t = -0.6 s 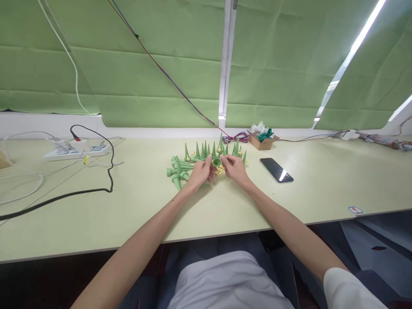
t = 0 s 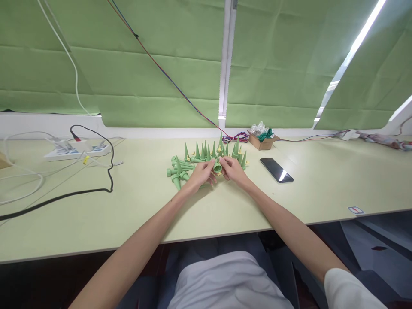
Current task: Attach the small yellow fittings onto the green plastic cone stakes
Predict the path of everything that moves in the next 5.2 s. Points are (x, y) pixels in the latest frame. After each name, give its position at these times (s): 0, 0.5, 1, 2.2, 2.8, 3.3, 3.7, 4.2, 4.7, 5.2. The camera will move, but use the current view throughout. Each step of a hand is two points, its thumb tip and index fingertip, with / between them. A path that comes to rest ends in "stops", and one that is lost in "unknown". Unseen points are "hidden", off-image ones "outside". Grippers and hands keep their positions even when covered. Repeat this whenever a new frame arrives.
green plastic cone stake: (218, 167) (218, 166) (218, 161) (219, 158) (219, 161) (222, 167) (221, 167) (220, 162) stops
left hand: (219, 158)/(218, 169) (222, 164)/(217, 170) (220, 164)/(219, 165) (217, 161)/(215, 160) (220, 157)/(218, 174) (222, 163)/(218, 175) (223, 165)/(219, 172) (221, 167)/(218, 171) (218, 165)/(218, 164) (216, 157)/(216, 167)

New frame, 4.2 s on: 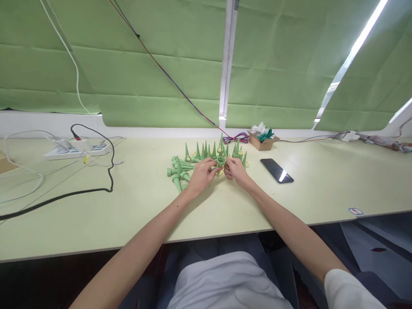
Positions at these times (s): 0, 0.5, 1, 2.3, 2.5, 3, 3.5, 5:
left hand: (221, 167)/(218, 171) (218, 165)/(218, 164) (217, 157)/(216, 167) (221, 164)/(215, 169) (220, 165)/(216, 171) (220, 168)/(219, 174) (219, 167)/(223, 163) (223, 165)/(217, 176)

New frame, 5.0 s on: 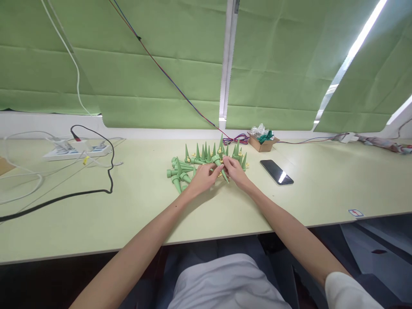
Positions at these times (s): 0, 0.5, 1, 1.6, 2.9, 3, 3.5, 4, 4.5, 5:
left hand: (223, 167)/(217, 177) (222, 169)/(215, 176) (219, 172)/(216, 176) (211, 172)/(221, 169) (222, 165)/(218, 167) (221, 166)/(218, 164) (221, 170)/(227, 167) (222, 167)/(217, 171) (223, 162)/(220, 176) (224, 169)/(218, 175)

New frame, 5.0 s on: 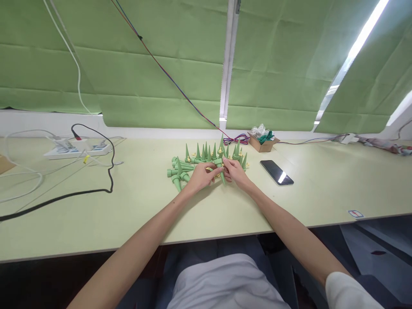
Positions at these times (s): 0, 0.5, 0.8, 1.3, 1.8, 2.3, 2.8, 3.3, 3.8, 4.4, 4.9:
left hand: (224, 169)/(218, 175) (222, 169)/(215, 175) (221, 170)/(218, 174) (219, 171)/(219, 172) (217, 170)/(219, 166) (223, 169)/(219, 174) (219, 165)/(218, 169) (222, 161)/(222, 168) (225, 168)/(217, 173) (222, 171)/(223, 168) (219, 168)/(222, 161)

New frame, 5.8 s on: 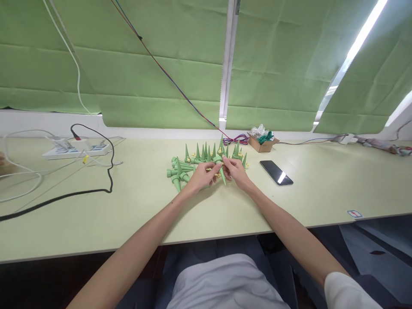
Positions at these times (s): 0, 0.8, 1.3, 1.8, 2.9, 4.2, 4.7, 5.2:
left hand: (224, 165)/(218, 175) (222, 172)/(219, 174) (218, 164)/(217, 170) (221, 162)/(217, 170) (221, 167)/(223, 166) (219, 163)/(216, 163) (216, 160)/(219, 167) (217, 160)/(221, 165)
right hand: (222, 156)/(228, 171) (222, 165)/(231, 171) (222, 155)/(227, 169) (221, 158)/(225, 169) (219, 160)/(229, 173) (218, 165)/(226, 175) (214, 169)/(219, 175) (213, 171)/(216, 174)

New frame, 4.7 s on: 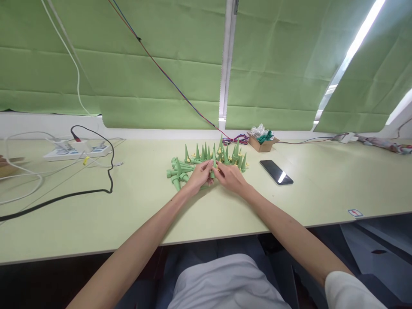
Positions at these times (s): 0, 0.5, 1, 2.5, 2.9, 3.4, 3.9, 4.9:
green plastic cone stake: (213, 169) (213, 169) (213, 169) (213, 170) (213, 170) (213, 170) (213, 172) (212, 181)
small yellow fitting: (217, 169) (217, 170) (216, 170) (217, 168) (217, 169) (217, 168) (220, 161) (220, 162)
left hand: (216, 160)/(219, 167) (217, 161)/(221, 165) (217, 160)/(218, 169) (221, 163)/(221, 169) (220, 164)/(221, 168) (220, 163)/(220, 168) (218, 169)/(214, 167) (207, 160)/(208, 164)
right hand: (214, 169)/(219, 175) (212, 171)/(216, 174) (212, 170)/(217, 174) (212, 169)/(221, 177) (212, 170)/(219, 178) (212, 168)/(221, 177) (222, 158)/(224, 171) (223, 164)/(221, 166)

